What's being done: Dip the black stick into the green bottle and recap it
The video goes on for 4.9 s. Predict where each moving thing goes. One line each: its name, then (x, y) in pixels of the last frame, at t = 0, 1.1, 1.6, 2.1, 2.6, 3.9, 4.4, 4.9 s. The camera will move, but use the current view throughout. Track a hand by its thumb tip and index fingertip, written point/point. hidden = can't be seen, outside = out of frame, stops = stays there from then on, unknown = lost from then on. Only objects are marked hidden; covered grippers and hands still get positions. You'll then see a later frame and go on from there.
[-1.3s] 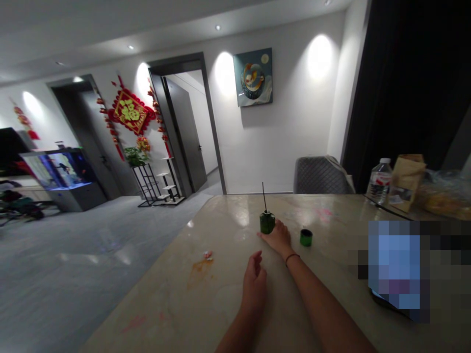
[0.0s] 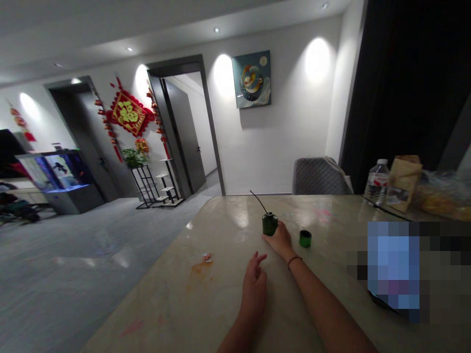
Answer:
thin black stick: (260, 201) (266, 206) (270, 207) (273, 207) (277, 203) (278, 199) stops
left hand: (263, 276)/(266, 257) (262, 276)/(267, 258) (263, 276)/(267, 258) (265, 275)/(264, 253) (265, 274)/(264, 255) (265, 271)/(263, 257) (264, 271)/(264, 258) (268, 263)/(272, 262)

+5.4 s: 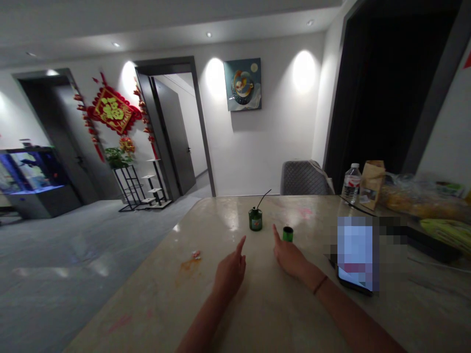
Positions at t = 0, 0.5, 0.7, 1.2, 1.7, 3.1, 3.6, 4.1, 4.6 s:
thin black stick: (262, 199) (262, 199) (262, 199) (261, 199) (258, 198) (270, 273) stops
shiny green bottle cap: (288, 234) (288, 234) (288, 234) (288, 234) (288, 234) (288, 234) (274, 218) (255, 206) (251, 205)
left hand: (243, 259)/(243, 239) (240, 265)/(245, 241) (239, 257)/(242, 261) (225, 255)/(221, 273) (218, 251)/(215, 270) unknown
right hand: (278, 250)/(274, 227) (283, 255)/(261, 240) (270, 237)/(268, 226) (252, 208)/(255, 209) (253, 204)/(255, 207) (289, 253)/(280, 251) (278, 224)/(274, 212) (253, 212)/(257, 204) (250, 212)/(254, 206)

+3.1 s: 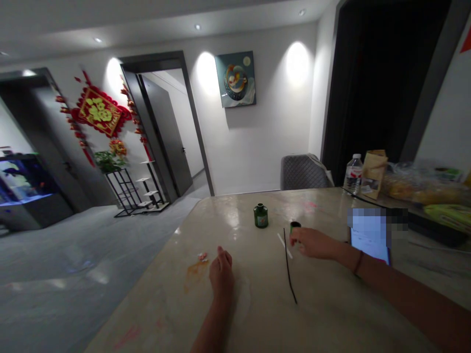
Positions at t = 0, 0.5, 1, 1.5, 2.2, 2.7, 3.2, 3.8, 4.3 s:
green glass bottle: (261, 218) (261, 218) (261, 218) (261, 218) (258, 227) (263, 254) (265, 257) stops
shiny green bottle cap: (295, 228) (280, 213) (260, 202) (256, 202) (256, 211) (262, 234) stops
right hand: (301, 248)/(291, 246) (285, 219)/(280, 208) (258, 209)/(262, 200) (255, 209)/(258, 202) (254, 223)/(256, 216) (262, 255)/(259, 240) unknown

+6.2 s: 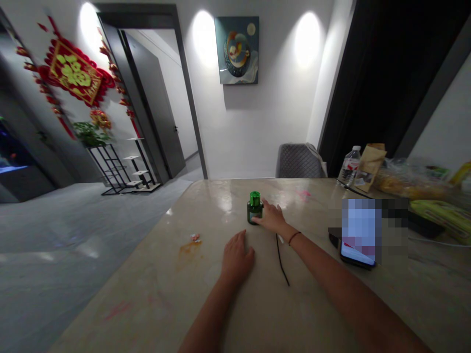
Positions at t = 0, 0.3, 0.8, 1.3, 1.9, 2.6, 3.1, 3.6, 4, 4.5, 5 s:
thin black stick: (280, 258) (280, 258) (288, 237) (280, 224) stops
left hand: (250, 249)/(245, 232) (250, 247)/(246, 231) (251, 247)/(248, 232) (250, 247)/(248, 233) (251, 245)/(248, 255) (253, 263)/(251, 274) (255, 265)/(250, 277) (255, 265)/(250, 277) (244, 252)/(234, 272) (237, 220)/(245, 255) (244, 248)/(234, 266)
right hand: (253, 219)/(262, 199) (266, 221)/(277, 202) (281, 226)/(282, 226) (275, 213)/(278, 216) (292, 233)/(298, 233) (298, 241)/(308, 245) (302, 259)/(314, 262) (301, 262)/(313, 266) (308, 252)/(310, 264) (288, 224)/(300, 257) (268, 207)/(274, 207)

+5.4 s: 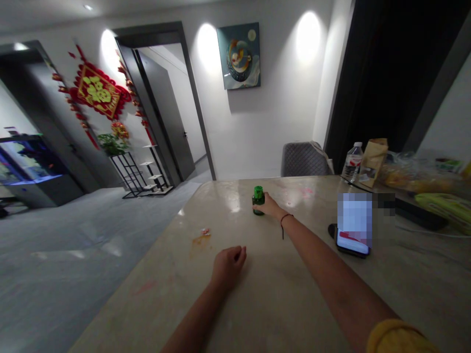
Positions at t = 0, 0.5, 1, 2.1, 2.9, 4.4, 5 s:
green glass bottle: (258, 205) (262, 217) (272, 236) hidden (264, 232) stops
shiny green bottle cap: (258, 192) (262, 201) (272, 218) (269, 215) (269, 217) (272, 220) (274, 219)
right hand: (254, 207)/(261, 194) (259, 219)/(264, 202) (272, 243)/(273, 220) (263, 221)/(266, 217) (258, 225)/(265, 215) (270, 220)/(270, 214) (272, 223)/(260, 201)

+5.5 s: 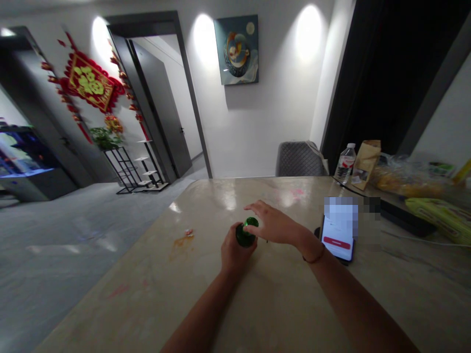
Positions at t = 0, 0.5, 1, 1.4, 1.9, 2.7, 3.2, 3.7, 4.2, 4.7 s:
right hand: (247, 229)/(244, 211) (252, 230)/(243, 217) (255, 233)/(244, 217) (252, 228)/(242, 222) (248, 226)/(245, 212) (254, 231)/(245, 220) (246, 225)/(253, 217) (247, 231)/(246, 206) (251, 231)/(250, 221) (247, 229)/(247, 206)

